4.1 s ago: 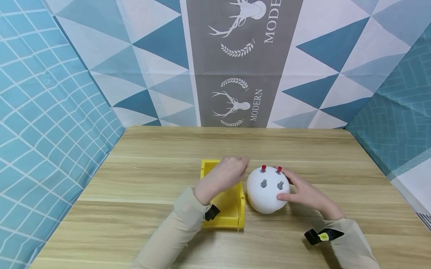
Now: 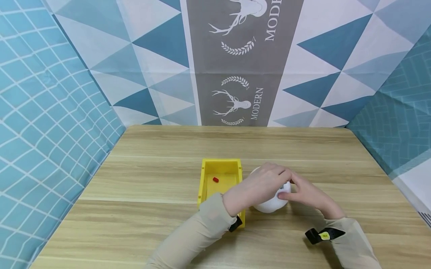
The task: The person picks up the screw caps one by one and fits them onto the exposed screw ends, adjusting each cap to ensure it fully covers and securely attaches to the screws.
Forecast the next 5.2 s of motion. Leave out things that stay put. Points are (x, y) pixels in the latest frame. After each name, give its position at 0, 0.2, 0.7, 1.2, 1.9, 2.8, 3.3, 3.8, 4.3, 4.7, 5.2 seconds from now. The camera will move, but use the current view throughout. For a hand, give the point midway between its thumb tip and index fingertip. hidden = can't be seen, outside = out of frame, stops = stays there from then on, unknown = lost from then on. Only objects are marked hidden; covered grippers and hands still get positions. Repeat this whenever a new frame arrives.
left hand: (284, 183) (286, 184) (284, 184) (284, 185) (285, 187) (275, 177) (258, 171) (245, 169) (230, 169) (222, 175) (216, 182)

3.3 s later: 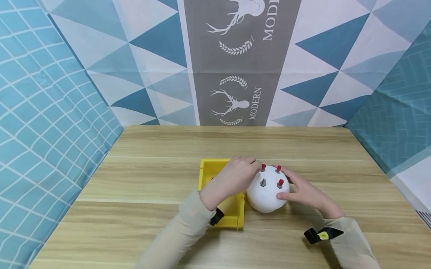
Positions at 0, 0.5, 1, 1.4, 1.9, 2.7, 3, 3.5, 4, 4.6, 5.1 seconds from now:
red screw cap: hidden hidden hidden hidden hidden hidden hidden hidden (233, 174) (246, 172) (253, 174)
left hand: (257, 171) (243, 170) (229, 169) (221, 175) (215, 183) (215, 186) (215, 185) (218, 179) (226, 172) (241, 171) (249, 174)

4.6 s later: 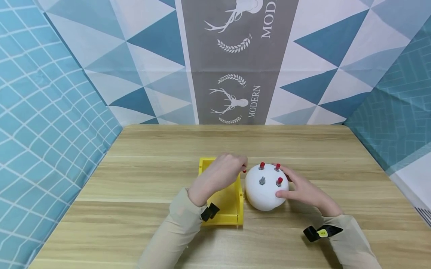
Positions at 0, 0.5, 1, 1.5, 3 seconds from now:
red screw cap: (244, 171) (252, 173) (258, 174) (262, 176) (263, 177)
left hand: (239, 170) (247, 172) (254, 175) (259, 176) (263, 181)

